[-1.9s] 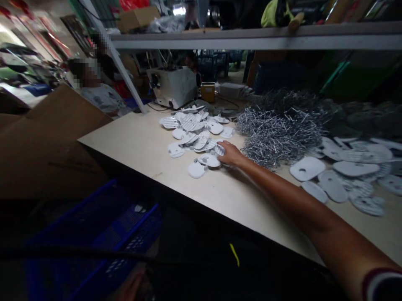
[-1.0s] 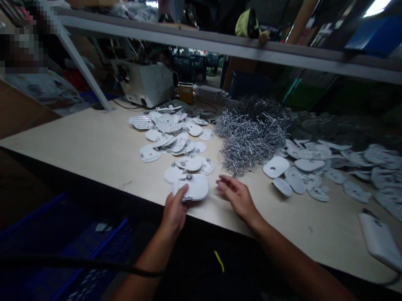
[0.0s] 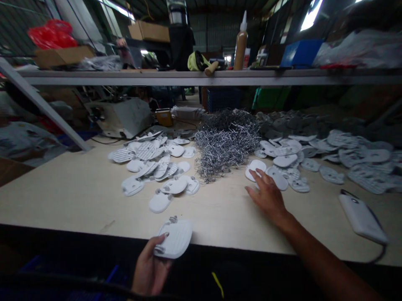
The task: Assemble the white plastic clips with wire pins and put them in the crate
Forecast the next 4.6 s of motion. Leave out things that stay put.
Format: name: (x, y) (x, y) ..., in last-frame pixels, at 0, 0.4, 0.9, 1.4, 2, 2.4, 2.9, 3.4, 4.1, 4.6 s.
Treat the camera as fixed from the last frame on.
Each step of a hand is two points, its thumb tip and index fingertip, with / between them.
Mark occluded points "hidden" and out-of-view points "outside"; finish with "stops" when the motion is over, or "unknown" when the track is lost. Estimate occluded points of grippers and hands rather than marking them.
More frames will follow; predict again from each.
white ribbed clip half: (188, 232) (200, 224) (205, 219) (195, 214) (201, 210) (184, 235) (185, 234) (183, 235) (182, 232) (190, 227)
white smooth clip half: (264, 188) (263, 187) (249, 197) (246, 201) (248, 200) (250, 197) (215, 223) (200, 225) (193, 226) (201, 220)
right hand: (248, 187)/(248, 173) (262, 188)/(262, 185) (259, 208)/(243, 194) (248, 207)/(247, 200) (248, 209)/(244, 187) (248, 205)/(252, 183) (214, 235)/(207, 211) (191, 248)/(192, 212) (184, 255)/(183, 216) (201, 238)/(191, 208)

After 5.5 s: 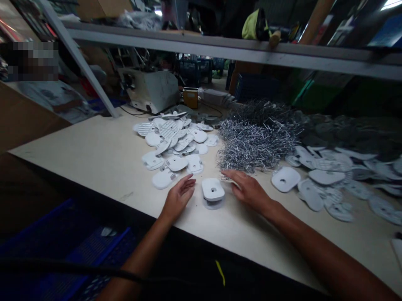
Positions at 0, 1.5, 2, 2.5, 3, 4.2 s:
bent wire spring pin: hidden hidden hidden (262, 173) (264, 183) (269, 192)
left hand: (195, 187)/(192, 174) (194, 193)/(196, 187) (194, 196)/(197, 189) (194, 198)/(198, 190) (194, 199)/(200, 191) (191, 196)/(196, 191)
right hand: (235, 185)/(221, 174) (256, 172)/(259, 176) (254, 168)/(256, 173) (264, 170)/(267, 174) (261, 174)/(264, 177) (274, 179)/(273, 183)

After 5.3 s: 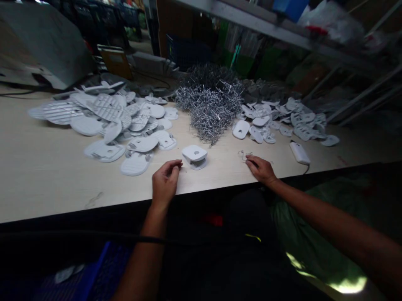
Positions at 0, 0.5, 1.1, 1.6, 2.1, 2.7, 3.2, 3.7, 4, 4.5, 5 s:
bent wire spring pin: (244, 156) (245, 157) (250, 156) (253, 154) (244, 158) (234, 160) (225, 169) (209, 170) stops
left hand: (179, 166)/(181, 161) (179, 166)/(179, 161) (182, 167)/(182, 163) (183, 167)/(184, 162) (183, 168)/(180, 159) (219, 179)/(216, 175) (227, 175)/(226, 178) (206, 172)/(206, 176) (203, 172)/(204, 176) (202, 173)/(193, 163) (204, 168)/(198, 167)
right hand: (248, 163)/(245, 159) (249, 162)/(246, 160) (253, 162)/(250, 160) (256, 160)/(252, 158) (250, 164)/(245, 163) (240, 160)/(240, 157) (226, 165)/(224, 167) (213, 167)/(210, 165) (210, 166)/(208, 166) (208, 166)/(209, 166) (208, 161)/(211, 158)

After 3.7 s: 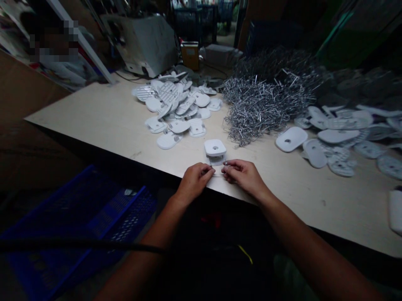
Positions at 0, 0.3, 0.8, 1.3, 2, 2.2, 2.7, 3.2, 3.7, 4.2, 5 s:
white ribbed clip half: (216, 159) (216, 159) (216, 159) (216, 159) (224, 171) (224, 171) (225, 172) (223, 174) (221, 178) (210, 167) (172, 195)
white smooth clip half: (215, 147) (215, 147) (215, 147) (215, 147) (224, 160) (225, 160) (226, 161) (224, 164) (221, 163) (208, 156) (163, 185)
left hand: (214, 171)/(214, 175) (213, 170)/(213, 174) (212, 170)/(208, 157) (215, 166)/(211, 163) (219, 173)/(223, 161) (217, 172)/(223, 160) (217, 169)/(222, 161) (212, 173)/(220, 163) (204, 163)/(206, 158) (207, 161)/(201, 157) (159, 187)/(172, 187)
right hand: (223, 169)/(223, 166) (222, 167)/(221, 166) (220, 166)/(222, 166) (222, 161)/(227, 159) (232, 174)/(236, 169) (234, 170)/(240, 165) (236, 168)/(231, 159) (234, 173)/(231, 164) (230, 167)/(230, 163) (224, 166)/(220, 159) (234, 167)/(234, 164)

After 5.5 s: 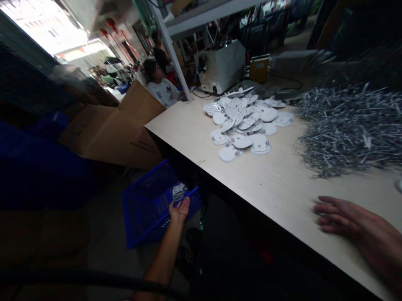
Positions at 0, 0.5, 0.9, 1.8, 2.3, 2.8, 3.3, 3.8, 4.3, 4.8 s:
white ribbed clip half: (180, 195) (161, 204) hidden hidden hidden hidden hidden hidden hidden hidden
white smooth clip half: (178, 190) (160, 201) hidden hidden hidden hidden hidden hidden hidden hidden
white ribbed clip half: hidden hidden (226, 125) (226, 114) (354, 228) (319, 249) (279, 244) (272, 248) (301, 244) (288, 204)
white smooth clip half: outside outside outside outside outside outside outside outside outside (396, 184)
left hand: (177, 195)/(180, 195) (207, 162)/(204, 156) (228, 132)/(222, 123) (220, 125)/(222, 124) (324, 250)/(330, 235) (323, 223)/(341, 219) (283, 224)/(297, 222) (277, 226)/(292, 227) (312, 218)/(326, 226) (293, 181)/(308, 191)
right hand: (338, 202)/(321, 201) (331, 206)/(318, 200) (330, 210)/(316, 202) (330, 216)/(314, 209) (341, 226)/(327, 219) (328, 249)/(315, 253) outside outside outside (389, 196)/outside

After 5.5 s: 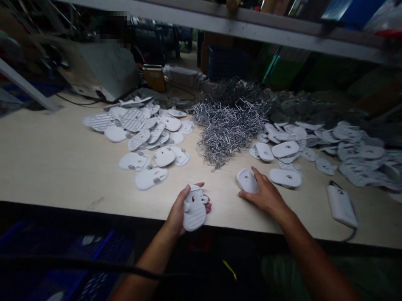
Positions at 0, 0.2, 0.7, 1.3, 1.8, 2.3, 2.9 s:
white smooth clip half: (247, 180) (246, 179) (226, 199) (216, 205) (216, 204) (214, 208) (203, 214)
left hand: (191, 185)/(203, 185) (192, 185)/(203, 184) (190, 182)/(202, 181) (191, 189)/(203, 183) (196, 191)/(202, 182) (192, 193)/(202, 184) (186, 202)/(196, 190)
right hand: (241, 191)/(253, 167) (242, 188)/(252, 167) (227, 204)/(219, 183) (210, 226)/(215, 185) (208, 227)/(216, 183) (206, 235)/(217, 186) (195, 243)/(203, 191)

